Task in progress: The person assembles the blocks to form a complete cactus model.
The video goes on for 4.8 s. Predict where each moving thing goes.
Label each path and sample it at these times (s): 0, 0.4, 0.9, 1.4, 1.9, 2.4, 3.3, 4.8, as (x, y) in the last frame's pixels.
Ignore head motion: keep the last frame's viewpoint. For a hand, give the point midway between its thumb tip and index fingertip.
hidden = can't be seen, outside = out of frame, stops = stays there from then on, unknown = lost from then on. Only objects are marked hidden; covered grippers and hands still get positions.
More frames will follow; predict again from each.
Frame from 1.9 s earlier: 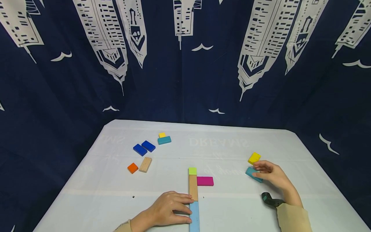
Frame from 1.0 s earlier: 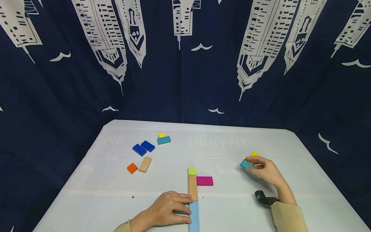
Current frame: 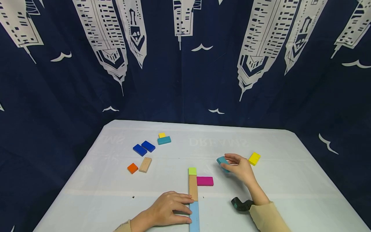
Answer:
teal rectangular block: (224, 164) (220, 169) (219, 171) (218, 171) (214, 170) (211, 169) stops
right hand: (227, 159) (223, 165) (224, 170) (224, 171) (221, 170) (218, 169) (219, 165) (260, 155)

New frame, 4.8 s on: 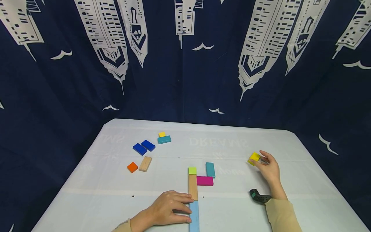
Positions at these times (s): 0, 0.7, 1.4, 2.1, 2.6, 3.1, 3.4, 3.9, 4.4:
yellow rectangular block: (254, 158) (254, 158) (249, 155) (234, 155) (221, 154) (213, 154) (211, 155) (209, 156) (208, 156)
right hand: (260, 155) (261, 159) (254, 155) (239, 153) (225, 153) (218, 153) (216, 153) stops

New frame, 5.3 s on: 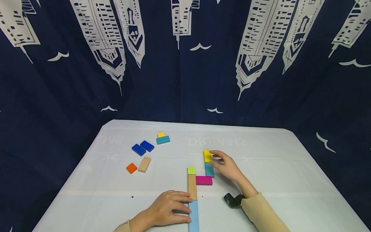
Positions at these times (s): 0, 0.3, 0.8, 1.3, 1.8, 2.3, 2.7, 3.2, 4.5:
short natural wood block: (144, 164) (144, 164) (144, 164) (144, 164) (144, 164) (144, 164) (144, 164) (145, 164) (187, 154)
left hand: (195, 217) (195, 217) (195, 216) (194, 215) (176, 180) (155, 164) (152, 165) (150, 163) (193, 153)
right hand: (213, 158) (205, 175) (199, 199) (197, 206) (198, 207) unknown

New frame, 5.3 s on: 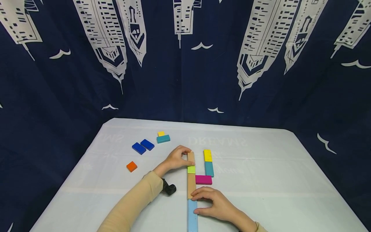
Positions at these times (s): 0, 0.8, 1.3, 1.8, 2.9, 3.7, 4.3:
left hand: (196, 157) (195, 156) (195, 157) (191, 152) (147, 140) (143, 147) (144, 148)

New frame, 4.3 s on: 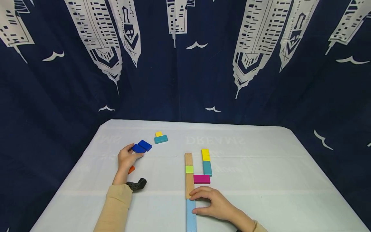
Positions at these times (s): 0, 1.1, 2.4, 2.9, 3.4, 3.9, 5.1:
dark blue rectangular block: (139, 149) (169, 143) (185, 146) (187, 147) stops
left hand: (141, 149) (173, 142) (188, 144) (190, 144) (191, 145) (191, 145) (153, 130)

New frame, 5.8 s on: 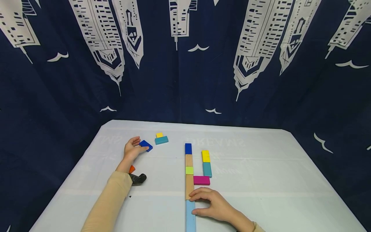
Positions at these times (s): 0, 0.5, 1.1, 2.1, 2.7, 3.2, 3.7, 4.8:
dark blue rectangular block: (146, 146) (146, 145) (146, 144) (168, 140) (174, 146) (175, 151) (178, 157) (178, 158)
left hand: (148, 142) (149, 144) (149, 142) (171, 139) (178, 145) (180, 150) (179, 158) (170, 153)

